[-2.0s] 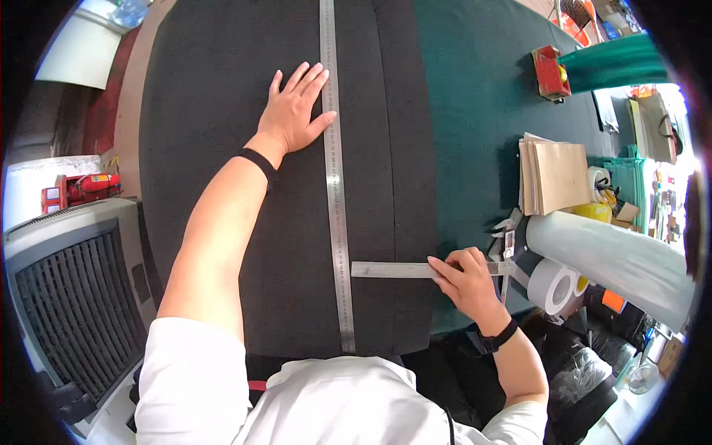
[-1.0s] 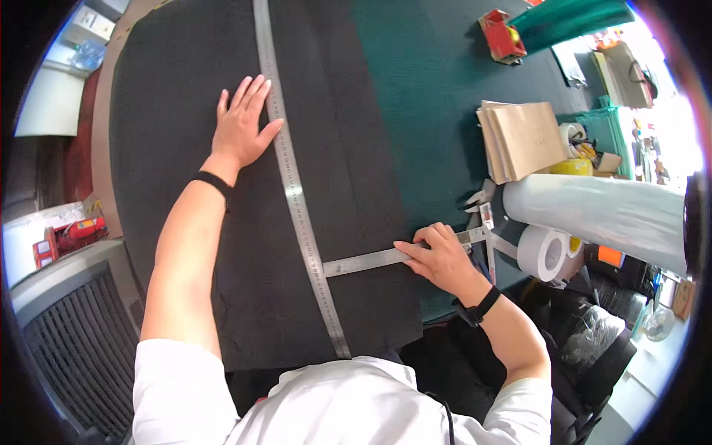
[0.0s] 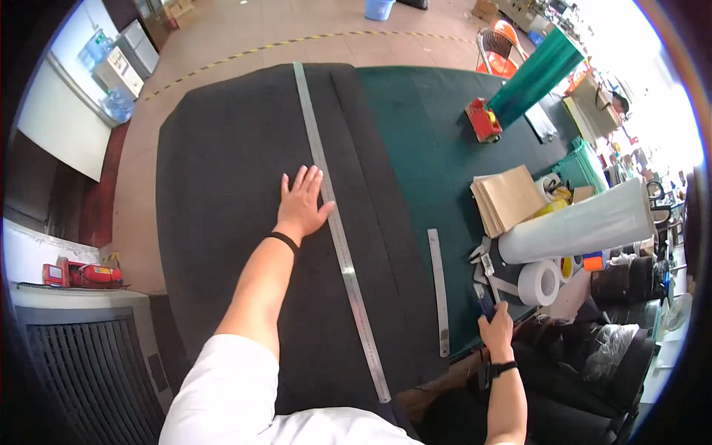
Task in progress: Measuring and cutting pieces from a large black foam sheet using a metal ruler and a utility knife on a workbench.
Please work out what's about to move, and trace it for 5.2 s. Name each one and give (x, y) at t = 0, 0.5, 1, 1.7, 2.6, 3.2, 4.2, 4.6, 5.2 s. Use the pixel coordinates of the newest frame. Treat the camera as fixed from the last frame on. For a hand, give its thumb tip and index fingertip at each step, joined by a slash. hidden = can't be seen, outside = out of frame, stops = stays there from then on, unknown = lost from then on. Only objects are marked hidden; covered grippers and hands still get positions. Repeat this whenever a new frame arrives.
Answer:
blue utility knife: (485, 304) (364, 304) (366, 304) (438, 64) (315, 75) (310, 79) (340, 199) (373, 328) (413, 444)
left hand: (327, 204)/(318, 171) (335, 205)/(321, 168) (337, 229)/(322, 173) (336, 231)/(320, 173) unknown
right hand: (482, 318)/(493, 306) (357, 309)/(363, 299) (365, 308)/(369, 299) (440, 69)/(439, 64) (321, 79)/(320, 71) (317, 82)/(316, 75) (351, 211)/(353, 193) (381, 345)/(385, 321) outside/(411, 439)

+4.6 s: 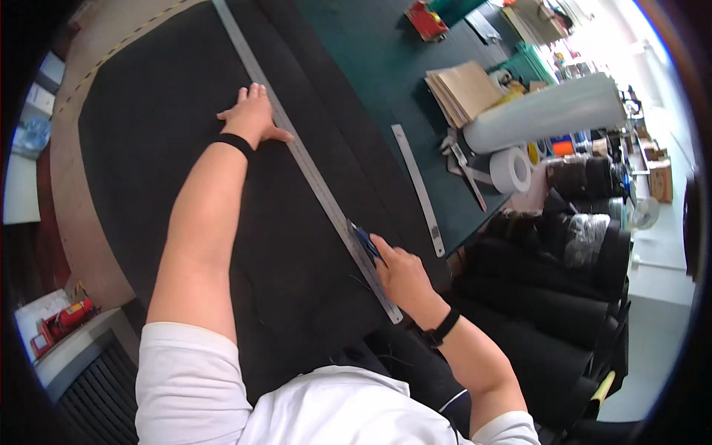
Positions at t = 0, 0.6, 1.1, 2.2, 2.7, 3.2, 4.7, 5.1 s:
long steel ruler: (296, 147) (296, 147) (296, 147) (296, 147) (296, 147) (285, 148) (254, 159) (286, 132)
blue utility knife: (367, 244) (440, 360) (424, 288) (417, 330) (440, 332) (436, 270) (367, 324) (392, 299)
large black foam sheet: (228, 189) (228, 189) (228, 189) (228, 189) (228, 189) (195, 186) (202, 191) (222, 164)
right hand: (379, 261)/(376, 234) (436, 370)/(433, 356) (417, 299)/(416, 299) (414, 340)/(420, 335) (430, 354)/(434, 351) (426, 283)/(424, 285) (368, 330)/(363, 329) (389, 311)/(385, 311)

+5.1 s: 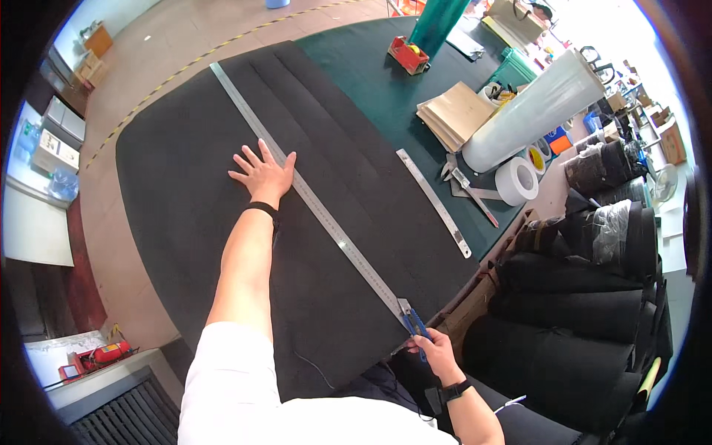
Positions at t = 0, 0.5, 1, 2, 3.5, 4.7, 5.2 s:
short steel ruler: (436, 202) (436, 202) (436, 202) (434, 195) (427, 226) (430, 232) (427, 233)
long steel ruler: (298, 184) (294, 186) hidden hidden (300, 211) hidden (304, 210)
blue utility knife: (414, 325) (409, 327) (467, 290) (458, 208) stops
large black foam sheet: (245, 217) (238, 218) (251, 233) stops
left hand: (291, 156)/(258, 142) (290, 175)/(266, 150) unknown
right hand: (414, 338)/(410, 338) (411, 336)/(409, 339) (463, 305)/(472, 292) (437, 226)/(445, 217) (427, 248)/(407, 235) (418, 246)/(403, 238) (418, 248)/(401, 239)

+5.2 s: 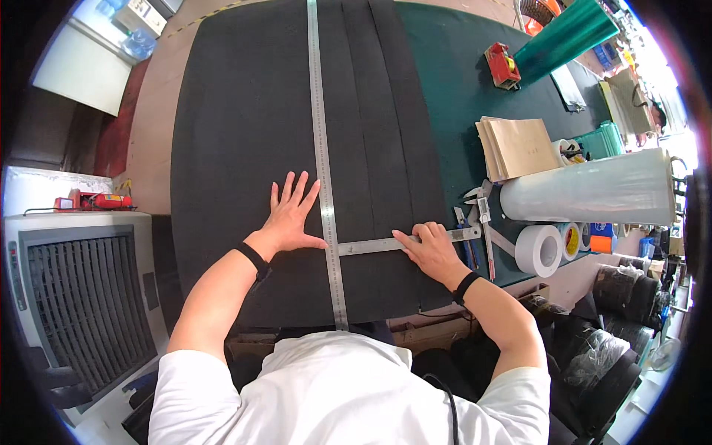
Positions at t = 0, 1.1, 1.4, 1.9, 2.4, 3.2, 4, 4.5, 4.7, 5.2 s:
short steel ruler: (412, 240) (411, 241) (412, 242) (412, 240) (491, 198) (410, 49) (382, 52) stops
long steel ruler: (322, 156) (323, 153) (323, 152) (324, 151) (325, 138) (319, 102) (318, 87) stops
right hand: (408, 250)/(394, 232) (411, 249)/(396, 232) (411, 249)/(396, 231) (413, 247)/(398, 230) (494, 212)/(489, 187) (412, 57)/(404, 46) (381, 57)/(373, 48) stops

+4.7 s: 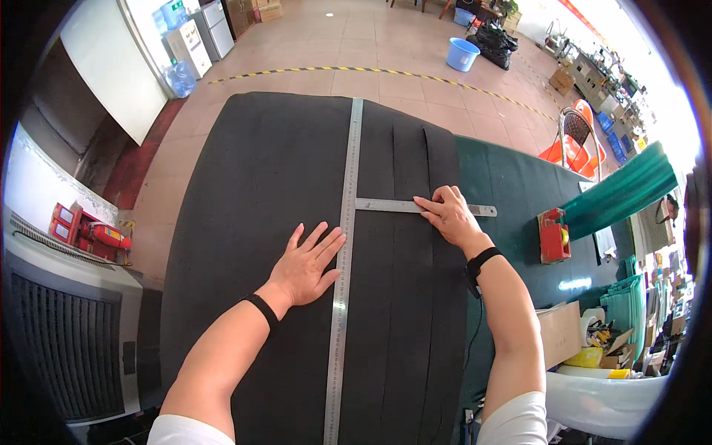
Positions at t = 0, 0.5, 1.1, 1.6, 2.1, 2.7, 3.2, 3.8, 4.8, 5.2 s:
short steel ruler: (427, 208) (426, 207) (427, 209) (427, 207) (429, 213) (414, 434) (417, 423) (415, 423) (413, 429) (417, 422)
long steel ruler: (345, 251) (344, 251) (345, 253) (342, 280) (338, 309) stops
right hand: (424, 214)/(416, 201) (425, 214)/(416, 200) (424, 215)/(416, 201) (424, 213)/(416, 200) (429, 219)/(420, 204) (415, 439)/(408, 424) (416, 430)/(408, 416) (412, 430)/(404, 417) (410, 436)/(409, 420) (444, 430)/(464, 417)

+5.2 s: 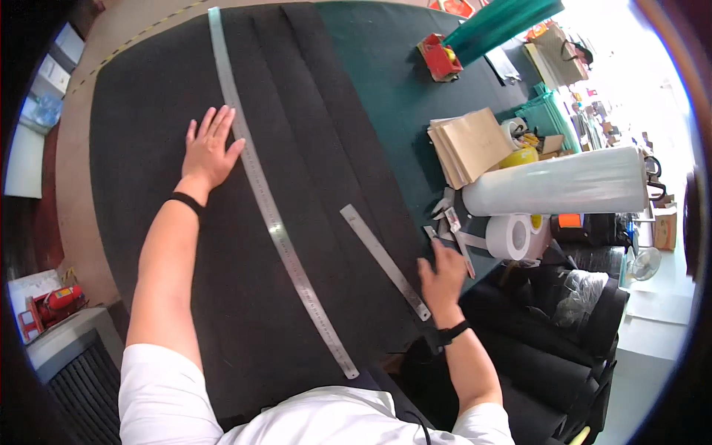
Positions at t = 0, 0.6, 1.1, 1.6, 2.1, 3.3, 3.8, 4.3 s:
blue utility knife: (434, 240) (573, 302) outside (254, 6) (235, 17) (231, 28) (235, 66) (253, 155)
left hand: (239, 139)/(232, 110) (258, 146)/(242, 109) (266, 175)/(243, 111) (269, 178)/(247, 113) unknown
right hand: (421, 263)/(433, 242) (554, 307)/(569, 285) outside (259, 15)/(263, 7) (247, 21)/(248, 14) (245, 33)/(245, 28) (253, 75)/(256, 65) (282, 168)/(285, 144)

